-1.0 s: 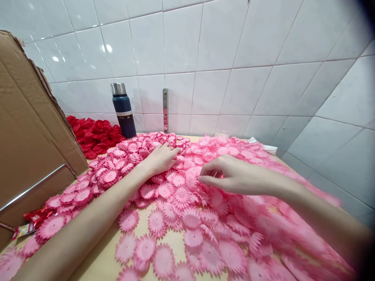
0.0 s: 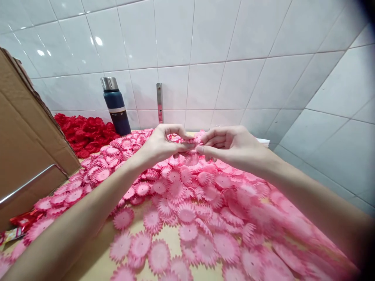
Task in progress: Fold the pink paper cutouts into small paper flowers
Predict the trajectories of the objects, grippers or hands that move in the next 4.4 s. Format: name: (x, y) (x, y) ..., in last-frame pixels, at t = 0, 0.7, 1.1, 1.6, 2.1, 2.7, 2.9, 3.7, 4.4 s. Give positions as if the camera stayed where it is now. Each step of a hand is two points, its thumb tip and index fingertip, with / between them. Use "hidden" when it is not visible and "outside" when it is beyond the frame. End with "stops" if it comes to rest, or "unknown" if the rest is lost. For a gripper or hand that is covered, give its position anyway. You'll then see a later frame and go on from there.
pink paper flower cutout stack: (197, 141) (196, 137) (189, 127) (221, 153) (186, 187) (168, 182) (170, 187) (169, 182) (168, 186)
left hand: (203, 146)/(190, 145) (205, 148)/(199, 133) (198, 135)/(196, 131) (230, 162)/(216, 172) (193, 192)/(173, 206) (175, 194)/(172, 178) (175, 201)/(172, 175) (170, 190)/(172, 175) (171, 194)/(173, 175)
right hand: (196, 151)/(198, 149) (199, 143)/(204, 143) outside (178, 271)/(161, 262) (201, 198)/(206, 206) (178, 193)/(177, 197) (176, 196)/(178, 201) (173, 191)/(177, 197) (171, 191)/(175, 198)

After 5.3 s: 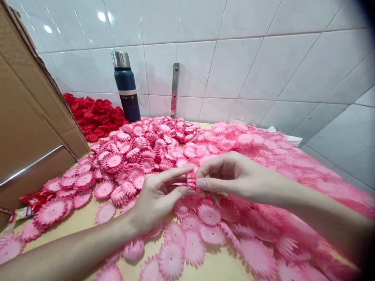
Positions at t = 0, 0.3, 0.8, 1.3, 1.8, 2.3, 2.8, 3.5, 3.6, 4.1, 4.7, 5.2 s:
pink paper flower cutout stack: (191, 180) (191, 180) (187, 174) (189, 177) (190, 179) (190, 176) (195, 167) hidden hidden hidden hidden hidden
pink paper flower cutout stack: hidden hidden hidden hidden hidden hidden hidden hidden hidden hidden (193, 183) (185, 175)
left hand: (193, 190)/(196, 168) (193, 190)/(196, 166) (188, 184)/(191, 164) (190, 185)/(195, 165) (189, 185)/(196, 167) (189, 184)/(194, 166) (185, 175)/(184, 152) (161, 146)/(119, 107) (166, 152)/(126, 111) (166, 160)/(154, 130) (200, 194)/(193, 166) (193, 182)/(191, 168)
right hand: (196, 190)/(200, 195) (196, 189)/(201, 195) (203, 178)/(208, 184) (194, 189)/(195, 194) (203, 183)/(203, 191) (202, 180)/(206, 189) (201, 165)/(220, 178) (202, 147)/(201, 153) (196, 139)/(195, 144) (182, 139)/(183, 134) (205, 185)/(193, 182) (215, 164)/(211, 166)

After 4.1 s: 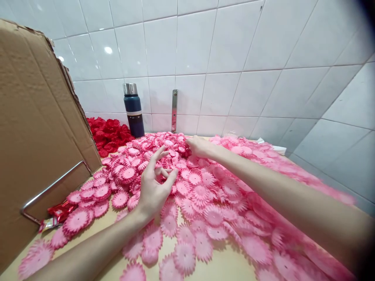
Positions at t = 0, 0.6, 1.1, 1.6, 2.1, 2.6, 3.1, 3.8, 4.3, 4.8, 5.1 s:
pink paper flower cutout stack: hidden (200, 187) (192, 182) (196, 182) (196, 185) (192, 179) (194, 181) (194, 183) (194, 174) (198, 181) (201, 183)
left hand: (176, 169)/(165, 146) (205, 196)/(198, 174) (199, 187)/(196, 176) (198, 190)/(196, 172) (201, 198)/(198, 175) (194, 188)/(189, 172) (194, 189)/(194, 174) (195, 194)/(192, 182) (186, 172)/(179, 169) (192, 196)/(199, 185) (189, 196)/(204, 189)
right hand: (185, 152)/(185, 147) (209, 188)/(199, 186) (215, 171)/(212, 173) (205, 182)/(205, 190) (198, 189)/(200, 195) (202, 181)/(205, 185) (201, 185)/(204, 189) (199, 185)/(207, 187) (198, 178)/(209, 177) (201, 181)/(206, 186) (205, 181)/(215, 185)

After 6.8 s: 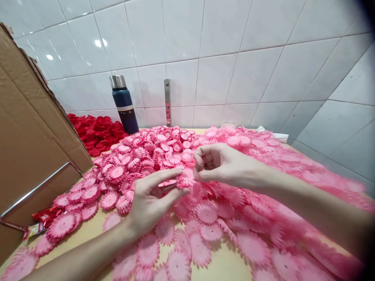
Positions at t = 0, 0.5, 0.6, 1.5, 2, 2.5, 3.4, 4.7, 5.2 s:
right hand: (199, 180)/(204, 170) (187, 181)/(193, 179) (186, 182)/(198, 182) (192, 174)/(195, 184) (185, 185)/(187, 193) (185, 186)/(189, 194) (189, 182)/(191, 189) (184, 185)/(191, 195) (189, 182)/(192, 191)

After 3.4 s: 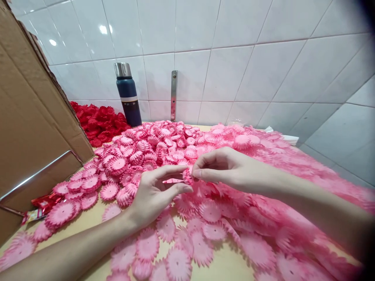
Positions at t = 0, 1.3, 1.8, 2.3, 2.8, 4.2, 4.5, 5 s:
left hand: (190, 189)/(190, 169) (192, 189)/(191, 171) (193, 190)/(193, 170) (183, 176)/(182, 168) (187, 177)/(187, 183) stops
right hand: (195, 178)/(196, 186) (190, 181)/(196, 192) (194, 178)/(197, 188) (196, 177)/(200, 185) (191, 180)/(190, 190) stops

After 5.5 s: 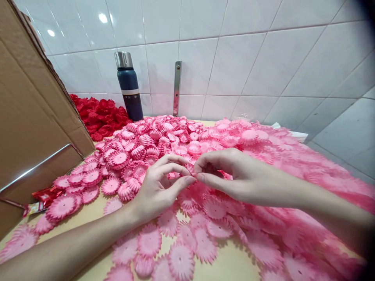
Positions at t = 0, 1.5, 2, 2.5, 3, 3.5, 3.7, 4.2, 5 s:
pink paper flower cutout stack: (192, 172) (191, 167) (191, 171) (187, 168) (179, 157) (194, 167) (194, 164) (188, 165) (197, 166)
thin pink paper cutout: hidden hidden (204, 161) (205, 160) (216, 147) hidden hidden hidden hidden
left hand: (194, 177)/(194, 180) (187, 172)/(192, 175) (186, 170)/(191, 172) (183, 167)/(188, 170) (177, 157)/(180, 159) (188, 170)/(199, 170) (191, 171)/(192, 156) (189, 168)/(189, 160) (196, 177)/(198, 161)
right hand: (200, 179)/(203, 188) (197, 175)/(213, 175) (197, 172)/(221, 172) (195, 170)/(215, 169) (211, 152)/(221, 158) (191, 175)/(199, 177) (201, 169)/(206, 178) (193, 180)/(191, 181) (205, 163)/(204, 169)

